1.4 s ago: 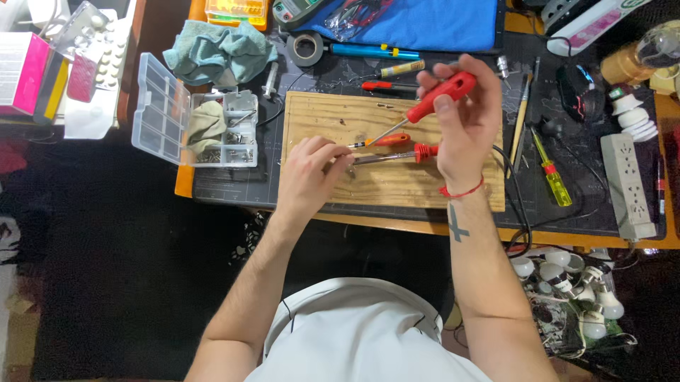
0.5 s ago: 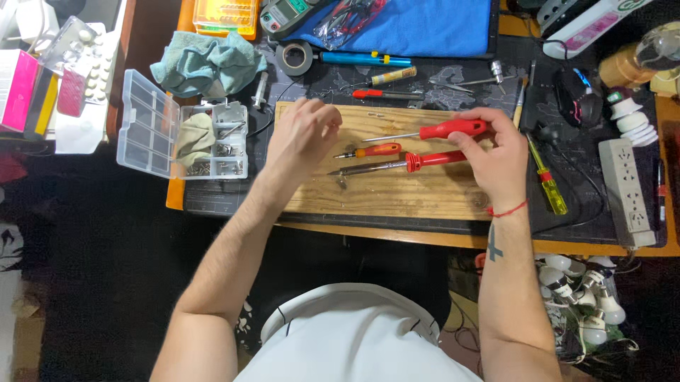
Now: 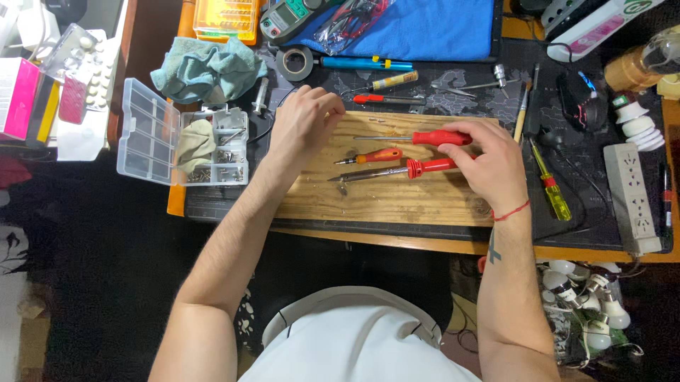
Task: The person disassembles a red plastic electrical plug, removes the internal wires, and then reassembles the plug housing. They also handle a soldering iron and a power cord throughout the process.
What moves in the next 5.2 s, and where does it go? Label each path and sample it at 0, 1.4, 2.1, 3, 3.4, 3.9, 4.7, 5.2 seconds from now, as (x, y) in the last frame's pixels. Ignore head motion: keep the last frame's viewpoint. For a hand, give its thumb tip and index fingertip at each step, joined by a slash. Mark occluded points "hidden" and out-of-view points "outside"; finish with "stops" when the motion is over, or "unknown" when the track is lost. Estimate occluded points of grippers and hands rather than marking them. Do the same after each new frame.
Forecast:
large red-handled screwdriver: (423, 138) (401, 178) stops
metal soldering tip: (335, 179) (332, 179) (311, 168) (314, 118) stops
left hand: (339, 119)/(338, 116) (324, 182)/(322, 182) (293, 172)/(294, 172) (299, 117)/(297, 115) (296, 130)/(298, 129) (354, 188)/(355, 176) (338, 183)/(342, 176) (342, 184)/(343, 176)
right hand: (440, 143)/(445, 126) (409, 179)/(406, 165) (410, 180)/(408, 167) (409, 182)/(407, 170) (415, 181)/(410, 166) (423, 184)/(413, 162) (421, 184)/(412, 166) (424, 183)/(420, 172)

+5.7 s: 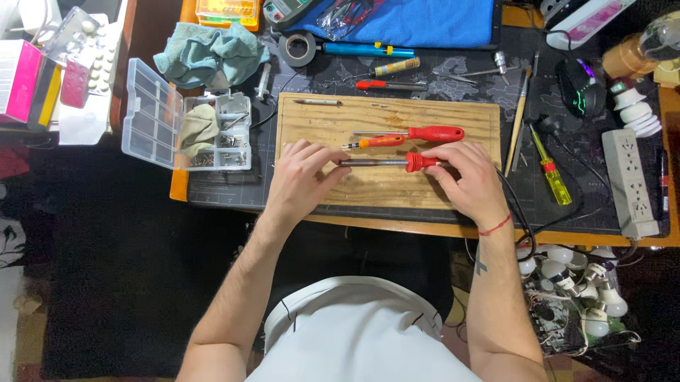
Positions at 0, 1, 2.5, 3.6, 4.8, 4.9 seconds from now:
small orange-red screwdriver: (376, 141) (376, 141) (387, 136) (354, 142) (340, 148) (338, 149)
red corded soldering iron: (414, 162) (414, 162) (397, 163) (397, 163) (425, 162) (425, 162)
left hand: (347, 169)/(346, 160) (346, 171)/(348, 153) (341, 174)/(338, 156) (340, 174)/(337, 154) (340, 173)/(335, 167) (341, 173)/(333, 168)
right hand: (425, 166)/(424, 154) (426, 165)/(424, 159) (394, 148)/(393, 133) (348, 151)/(344, 121) (329, 157)/(324, 141) (328, 155)/(317, 141)

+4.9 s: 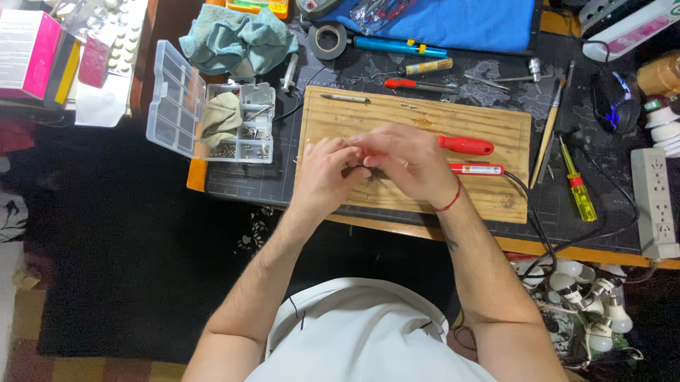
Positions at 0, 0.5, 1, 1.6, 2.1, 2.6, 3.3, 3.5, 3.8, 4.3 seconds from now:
right hand: (362, 157)/(353, 142) (369, 162)/(366, 144) (368, 161)/(364, 145) (372, 154)/(360, 132) (368, 155)/(357, 134) (370, 155)/(359, 132) (376, 146)/(358, 132) (363, 161)/(363, 139) (367, 155)/(361, 136) (369, 152)/(364, 125)

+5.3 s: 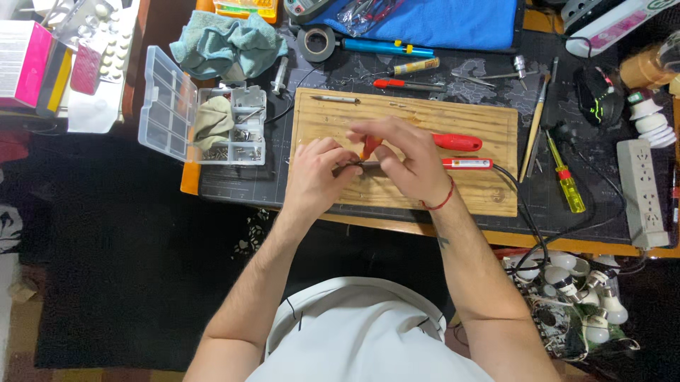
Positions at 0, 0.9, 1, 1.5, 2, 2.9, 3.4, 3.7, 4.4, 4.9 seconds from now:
right hand: (369, 145)/(350, 121) (365, 148)/(354, 125) (359, 151)/(355, 127) (372, 143)/(355, 123) (369, 145)/(359, 125) (372, 142)/(359, 117) (371, 142)/(356, 116) (368, 139)/(354, 111) (371, 140)/(362, 105) (370, 145)/(355, 112)

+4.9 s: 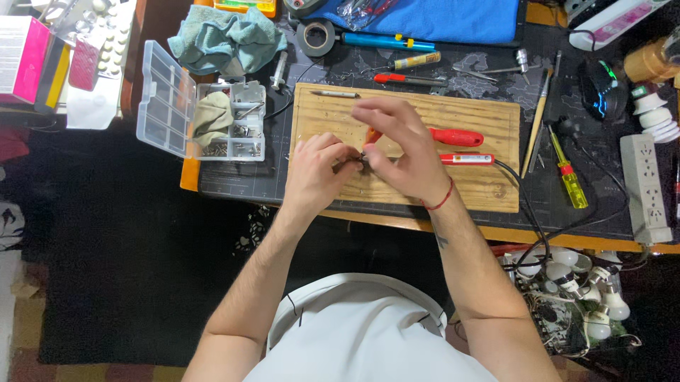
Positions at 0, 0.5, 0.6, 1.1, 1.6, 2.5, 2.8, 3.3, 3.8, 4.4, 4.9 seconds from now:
small orange-red screwdriver: (372, 135) (377, 133) (375, 130) (377, 130) (400, 120) (413, 126) (415, 123) (387, 132) stops
red corded soldering iron: (446, 159) (450, 159) (452, 159) (452, 158) (415, 160) (428, 150) (428, 150) (428, 150) (428, 150) (428, 137) (436, 140)
tiny metal screw: hidden hidden hidden hidden (362, 144) (372, 145) (365, 142) (347, 125) (369, 98) stops
left hand: (356, 167)/(357, 160) (357, 166)/(357, 159) (357, 166)/(357, 159) (356, 166)/(355, 159) (359, 166)/(358, 158) (375, 154)/(372, 144) (363, 146)/(362, 144) (345, 128)/(344, 126) (367, 102)/(364, 102) (366, 96)/(366, 99) (362, 125)/(365, 121)
right hand: (369, 140)/(354, 106) (364, 139)/(364, 101) (368, 135)/(368, 99) (377, 131)/(373, 98) (409, 117)/(415, 93) (425, 120)/(435, 101) (427, 120)/(441, 107) (389, 134)/(403, 122) (408, 142)/(408, 129) (422, 144)/(420, 136) (426, 149)/(430, 134)

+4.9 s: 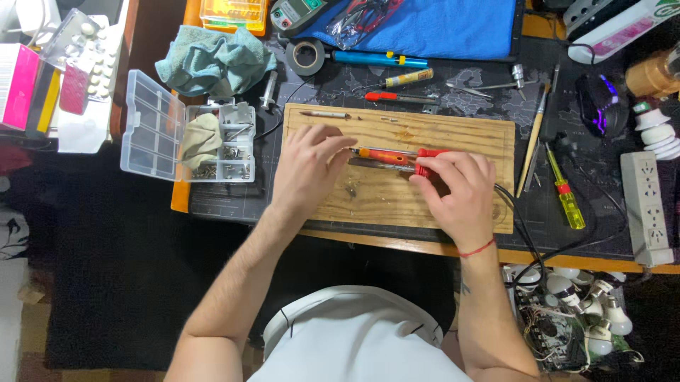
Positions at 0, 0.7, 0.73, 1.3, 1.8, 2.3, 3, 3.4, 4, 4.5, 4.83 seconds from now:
red corded soldering iron: (422, 170) (421, 174) (420, 174) (422, 179) (422, 180) (421, 190) stops
left hand: (349, 149)/(352, 145) (360, 115)/(356, 116) (360, 115)/(355, 117) (360, 117)/(355, 117) (349, 131)/(349, 132) (357, 180)/(355, 167) (361, 183)/(358, 170) (363, 186)/(361, 171) (357, 181)/(357, 170) (352, 177)/(352, 168) (352, 175)/(354, 167)
right hand: (414, 174)/(418, 160) (419, 182)/(419, 164) (419, 183)/(419, 165) (417, 186)/(419, 166) (418, 187)/(418, 163) (427, 193)/(416, 166) stops

